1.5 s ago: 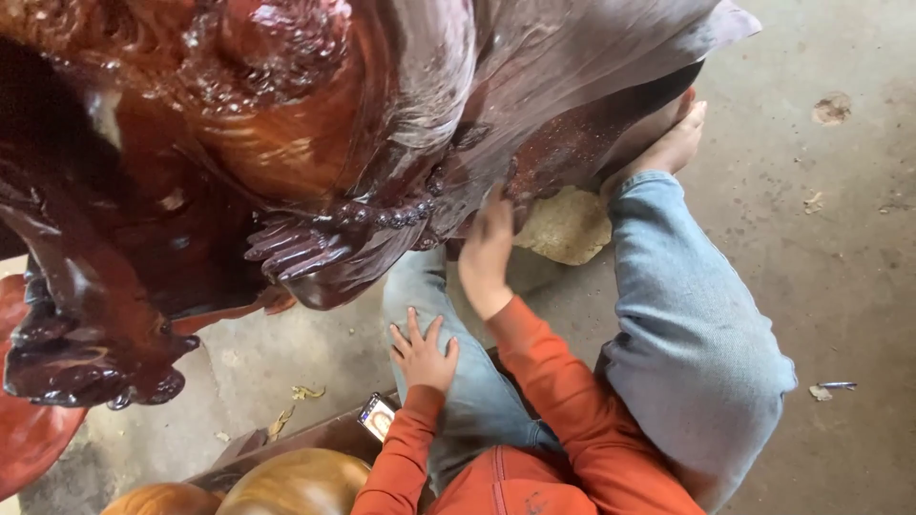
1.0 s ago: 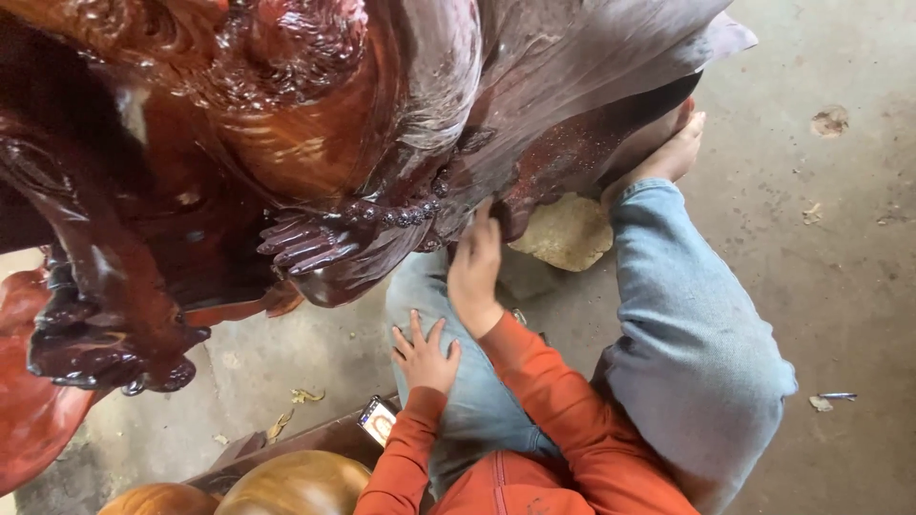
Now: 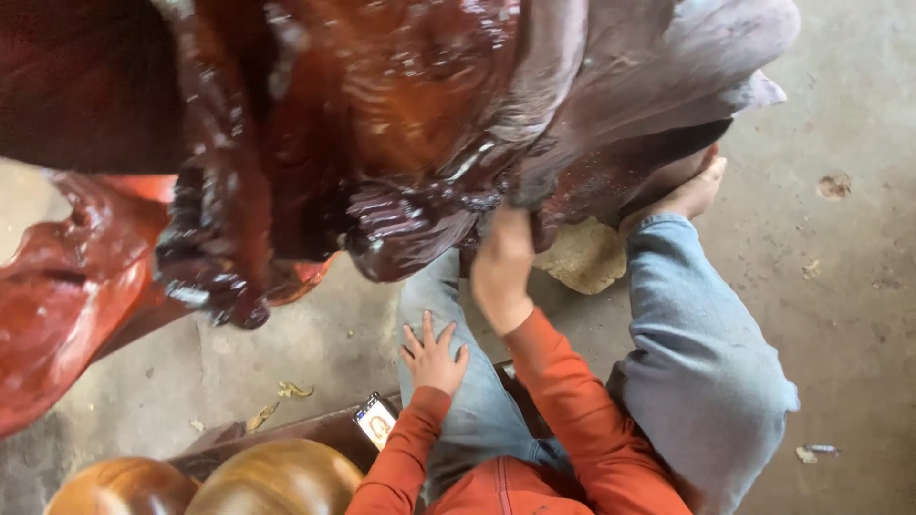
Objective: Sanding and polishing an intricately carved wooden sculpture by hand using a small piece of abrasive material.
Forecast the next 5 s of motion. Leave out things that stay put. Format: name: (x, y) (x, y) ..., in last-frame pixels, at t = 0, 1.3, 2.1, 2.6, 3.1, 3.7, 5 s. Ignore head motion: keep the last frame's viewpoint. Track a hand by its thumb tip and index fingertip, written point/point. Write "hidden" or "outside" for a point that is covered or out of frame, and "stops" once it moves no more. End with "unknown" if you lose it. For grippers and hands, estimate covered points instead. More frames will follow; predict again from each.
small light-blue sandpaper piece: hidden (434, 278) (461, 257) (452, 259) (459, 257) (415, 284) (453, 267)
right hand: (495, 236)/(492, 198) (433, 259)/(424, 262) (466, 250)/(444, 245) (458, 244)/(448, 234) (474, 247)/(456, 248) (444, 260)/(405, 254) (465, 255)/(438, 246)

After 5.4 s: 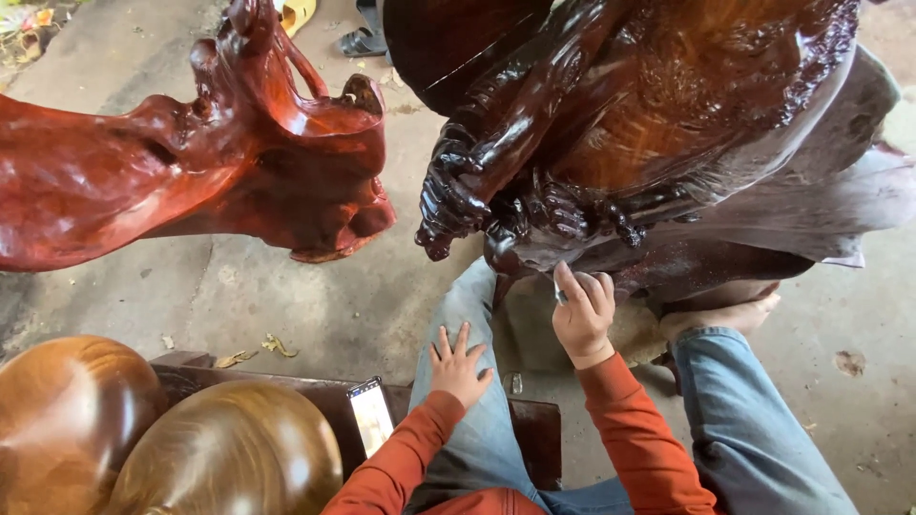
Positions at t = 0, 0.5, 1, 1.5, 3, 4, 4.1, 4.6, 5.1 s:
small light-blue sandpaper piece: (560, 290) (509, 281) (483, 313) (512, 247) (539, 275) (511, 270) (517, 272) (524, 288) (505, 270)
left hand: (491, 371)/(482, 348) (493, 374)/(485, 354) (496, 343)/(491, 315) (490, 263)/(510, 247) (516, 255)/(544, 246) (455, 332)/(454, 321) (453, 337)/(447, 324) (491, 367)/(475, 331) (489, 365)/(474, 330)
right hand: (571, 277)/(552, 264) (531, 268)/(507, 259) (509, 323)/(490, 280) (556, 359)/(538, 312) (571, 371)/(556, 344) (523, 266)/(533, 275) (525, 266)/(535, 277) (525, 278)/(532, 295) (516, 258)/(520, 271)

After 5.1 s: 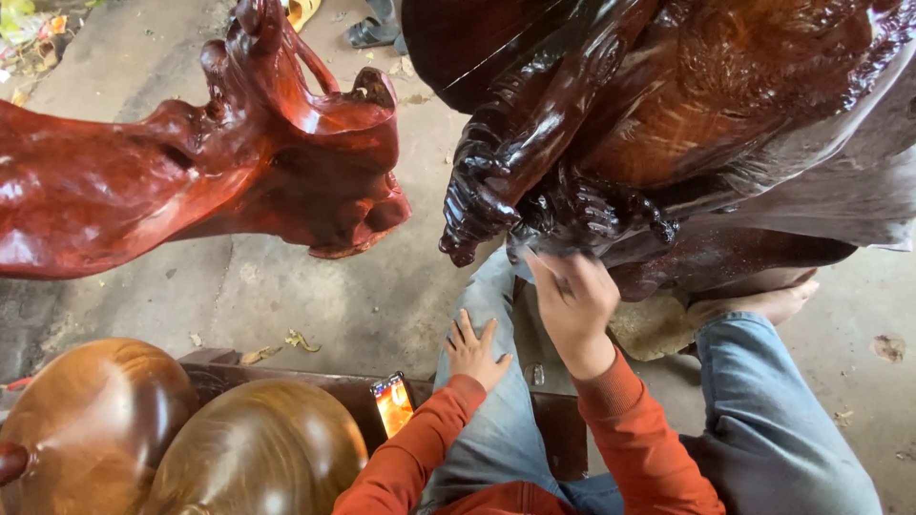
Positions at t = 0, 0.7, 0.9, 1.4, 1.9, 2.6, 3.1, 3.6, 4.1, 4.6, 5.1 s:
small light-blue sandpaper piece: (525, 263) (552, 270) (504, 254) (522, 266) (531, 273) (525, 275) (560, 276) (555, 285) (545, 288) (574, 271) (528, 287)
right hand: (537, 251)/(541, 265) (542, 256)/(538, 272) (525, 246)/(519, 261) (533, 258)/(530, 272) (533, 264)/(533, 279) (533, 263)/(538, 280) (552, 264)/(561, 280) (551, 273)/(562, 284) (559, 266)/(567, 278) (588, 258)/(594, 268) (553, 269)/(554, 278)

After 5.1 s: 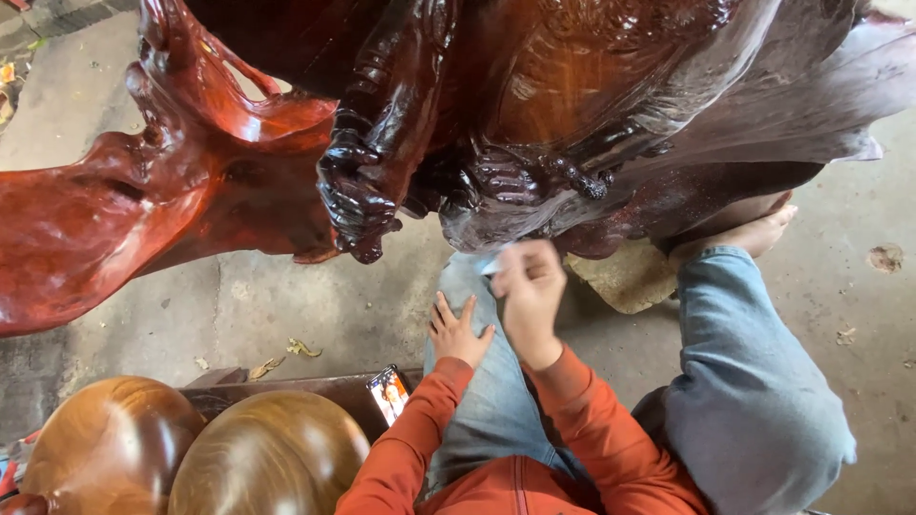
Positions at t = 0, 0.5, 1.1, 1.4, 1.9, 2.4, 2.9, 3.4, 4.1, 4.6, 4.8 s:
small light-blue sandpaper piece: (491, 265) (529, 241) (515, 246) (493, 245) (513, 249) (544, 240) (504, 252) (511, 250) (508, 252) (532, 245) (492, 260)
right hand: (514, 242)/(516, 251) (540, 229)/(542, 238) (527, 229)/(531, 240) (511, 225)/(512, 232) (521, 231)/(522, 238) (554, 226)/(560, 230) (515, 241)/(522, 240) (526, 230)/(519, 237) (504, 234)/(498, 237) (527, 225)/(523, 233) (503, 238)/(492, 247)

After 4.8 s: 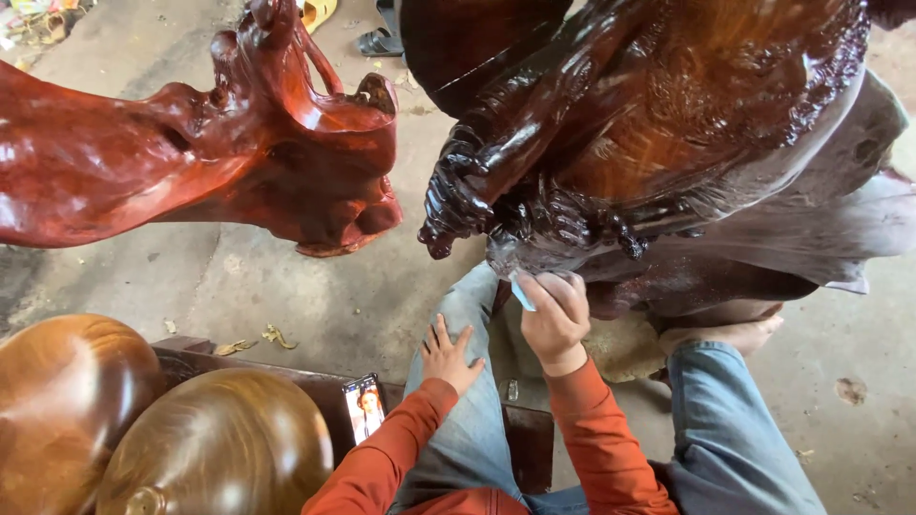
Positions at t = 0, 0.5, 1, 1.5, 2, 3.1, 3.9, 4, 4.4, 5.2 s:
small light-blue sandpaper piece: (522, 292) (535, 293) (535, 305) (581, 282) (559, 291) (562, 280) (554, 292) (567, 287) (576, 276) (515, 317)
right hand: (537, 275)/(525, 280) (544, 274)/(528, 275) (545, 286)/(531, 286) (587, 272)/(582, 270) (573, 271)/(573, 277) (562, 277)/(558, 272) (561, 283)/(560, 276) (573, 278)/(568, 277) (571, 279)/(561, 278) (512, 317)/(510, 314)

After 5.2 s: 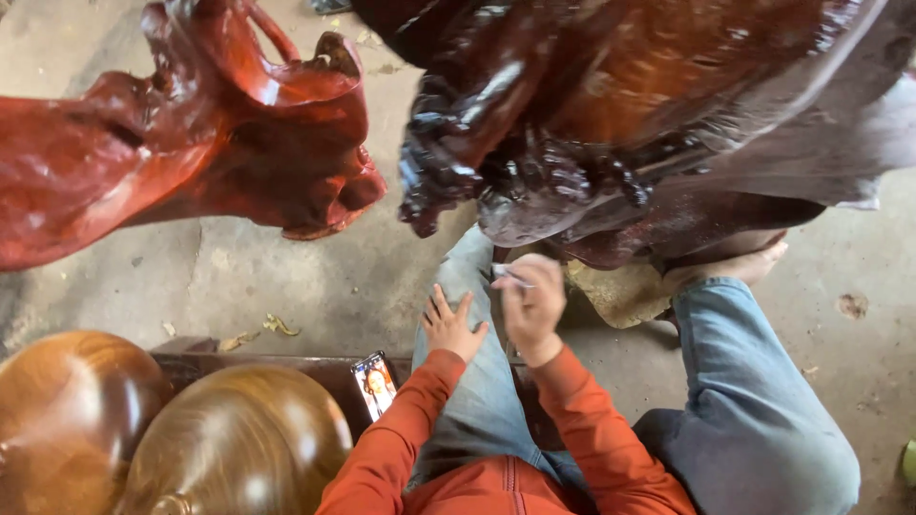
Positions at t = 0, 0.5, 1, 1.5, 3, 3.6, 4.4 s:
small light-blue sandpaper piece: (508, 275) (511, 245) (528, 246) (553, 235) (526, 244) (535, 237) (526, 236)
right hand: (504, 275)/(502, 272) (502, 247)/(518, 245) (519, 250)/(528, 241) (536, 232)/(559, 244) (526, 234)/(537, 247) (528, 233)/(552, 243) (517, 238)/(545, 246)

